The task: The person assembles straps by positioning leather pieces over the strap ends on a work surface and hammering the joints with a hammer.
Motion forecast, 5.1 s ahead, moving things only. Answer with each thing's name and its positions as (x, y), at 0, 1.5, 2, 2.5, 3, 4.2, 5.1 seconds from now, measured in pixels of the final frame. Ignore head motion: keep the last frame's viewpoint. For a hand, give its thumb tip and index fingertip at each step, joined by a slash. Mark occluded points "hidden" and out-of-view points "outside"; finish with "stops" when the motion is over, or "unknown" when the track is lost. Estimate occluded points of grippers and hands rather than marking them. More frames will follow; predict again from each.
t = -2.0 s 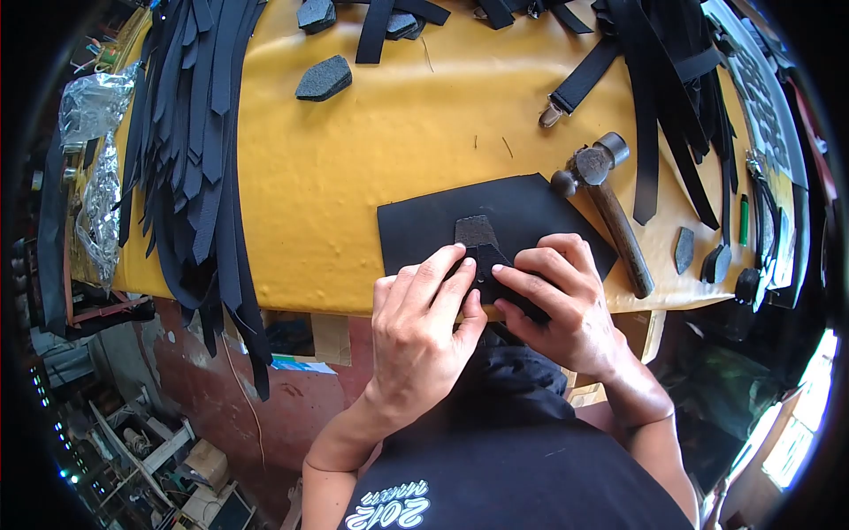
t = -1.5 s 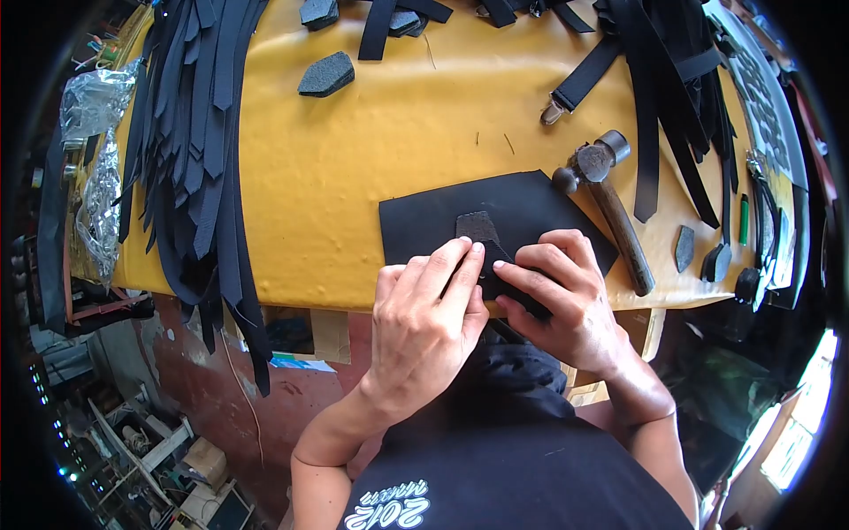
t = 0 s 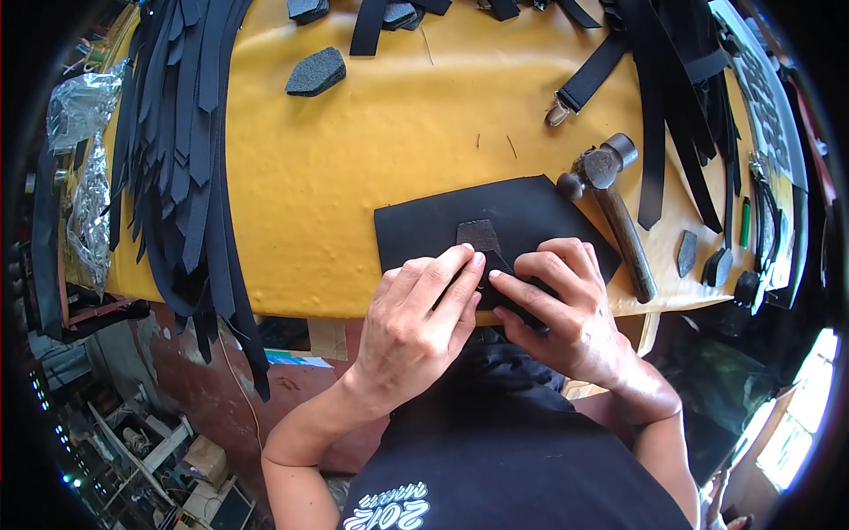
short black strap with metal clip: (589, 76) (589, 76) (589, 76) (589, 76) (589, 76) (496, 77) (476, 149)
left hand: (465, 295)/(479, 259) (463, 299)/(469, 266) (444, 311)/(466, 271) (446, 305)/(471, 273) (450, 314)/(472, 275) (481, 316)/(480, 276) (481, 318)/(483, 278)
right hand: (506, 315)/(498, 278) (505, 327)/(492, 282) (511, 331)/(496, 285) (520, 307)/(499, 281) (526, 308)/(497, 282) (497, 83)/(491, 58) (481, 142)/(484, 124)

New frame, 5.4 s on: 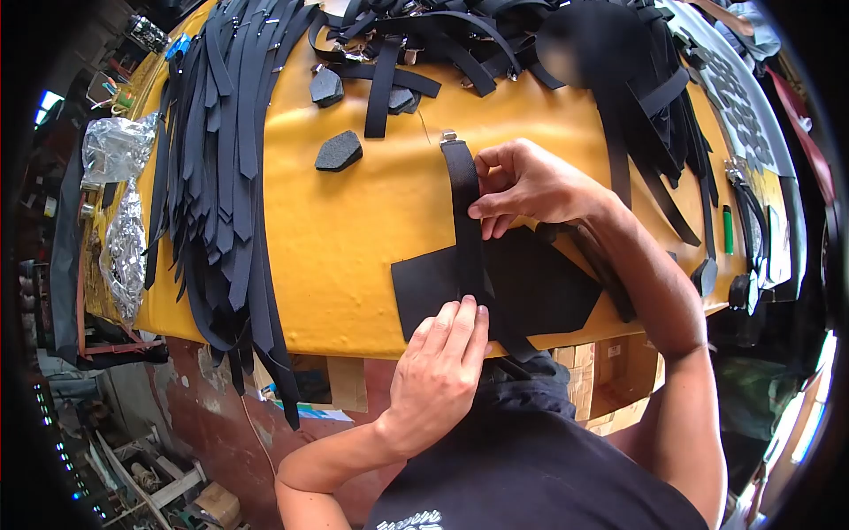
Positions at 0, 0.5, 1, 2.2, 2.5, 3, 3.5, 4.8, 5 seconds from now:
left hand: (479, 349)/(480, 313) (477, 349)/(478, 314) (474, 348)/(478, 313) (475, 351)/(477, 315) (475, 350)/(476, 315) (467, 350)/(476, 316) (465, 347)/(474, 315) stops
right hand: (469, 211)/(476, 202) (472, 213)/(469, 200) (471, 222)/(482, 210) (475, 223)/(493, 216) (475, 223)/(493, 216) (474, 225)/(487, 216) (475, 225)/(486, 216) (510, 303)/(488, 276) (519, 298)/(487, 274)

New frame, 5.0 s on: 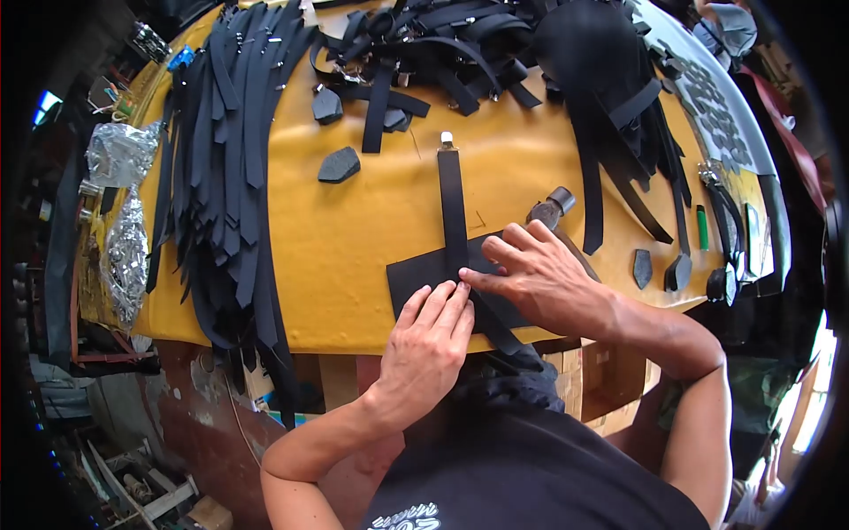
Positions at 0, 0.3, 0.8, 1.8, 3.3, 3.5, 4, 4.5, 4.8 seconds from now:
black hexagonal leather patch: (642, 268) (642, 268) (642, 268) (493, 301) (462, 292) stops
left hand: (451, 334)/(465, 303) (440, 332)/(462, 302) (445, 328)/(462, 304) (451, 315)/(460, 304) stops
right hand: (502, 293)/(472, 272) (503, 312)/(473, 284) (503, 322)/(476, 293) (505, 307)/(506, 281) (478, 313)/(478, 293) (478, 312)/(479, 292) (480, 313)/(479, 294) (485, 322)/(480, 295) (485, 323)/(480, 294)

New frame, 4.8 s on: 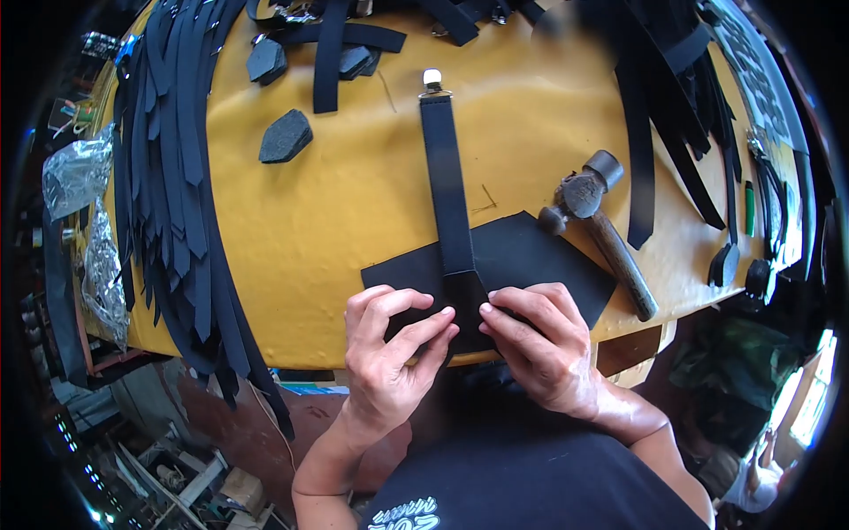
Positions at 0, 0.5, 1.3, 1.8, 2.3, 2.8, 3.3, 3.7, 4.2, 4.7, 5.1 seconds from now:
left hand: (447, 329)/(447, 313) (447, 327)/(447, 313) (456, 325)/(446, 312) (457, 325)/(451, 307) (455, 325)/(456, 298) (466, 321)/(459, 292) (471, 319)/(447, 287) (461, 319)/(438, 289) (457, 316)/(436, 295) (471, 322)/(442, 298) (466, 329)/(459, 322)
right hand: (495, 336)/(488, 308) (490, 328)/(484, 307) (493, 329)/(485, 310) (497, 327)/(487, 312) (501, 342)/(486, 313) (509, 334)/(491, 297) (504, 333)/(482, 297) (508, 328)/(483, 287) (502, 324)/(489, 301) stops

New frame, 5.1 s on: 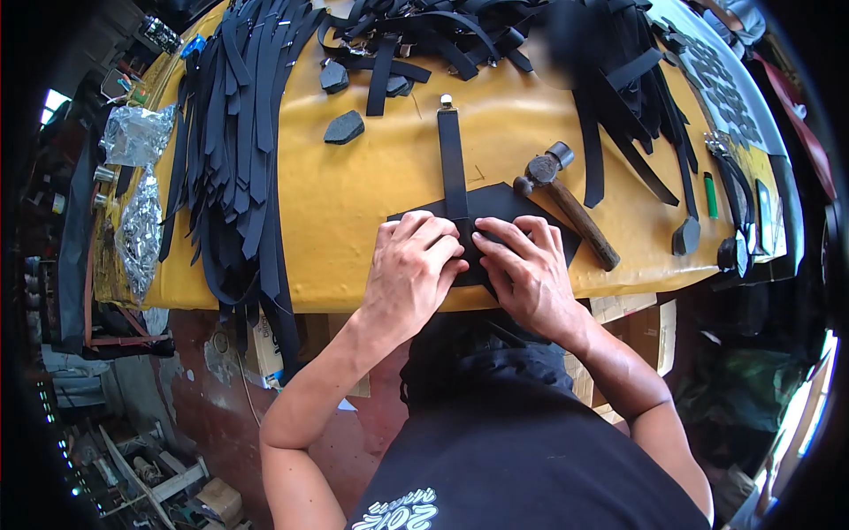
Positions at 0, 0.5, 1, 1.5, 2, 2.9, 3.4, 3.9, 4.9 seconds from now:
ball-peen hammer: (565, 201) (565, 201) (556, 216) (490, 242) (500, 237) (515, 243) (524, 229) (515, 251) (509, 243)
right hand: (487, 265)/(478, 239) (561, 229)/(568, 194) (566, 249)/(560, 203) (525, 278)/(489, 223) (525, 273)/(492, 218) (536, 280)/(521, 226) (541, 274)/(534, 219) (539, 286)/(527, 233) (529, 287)/(524, 234)

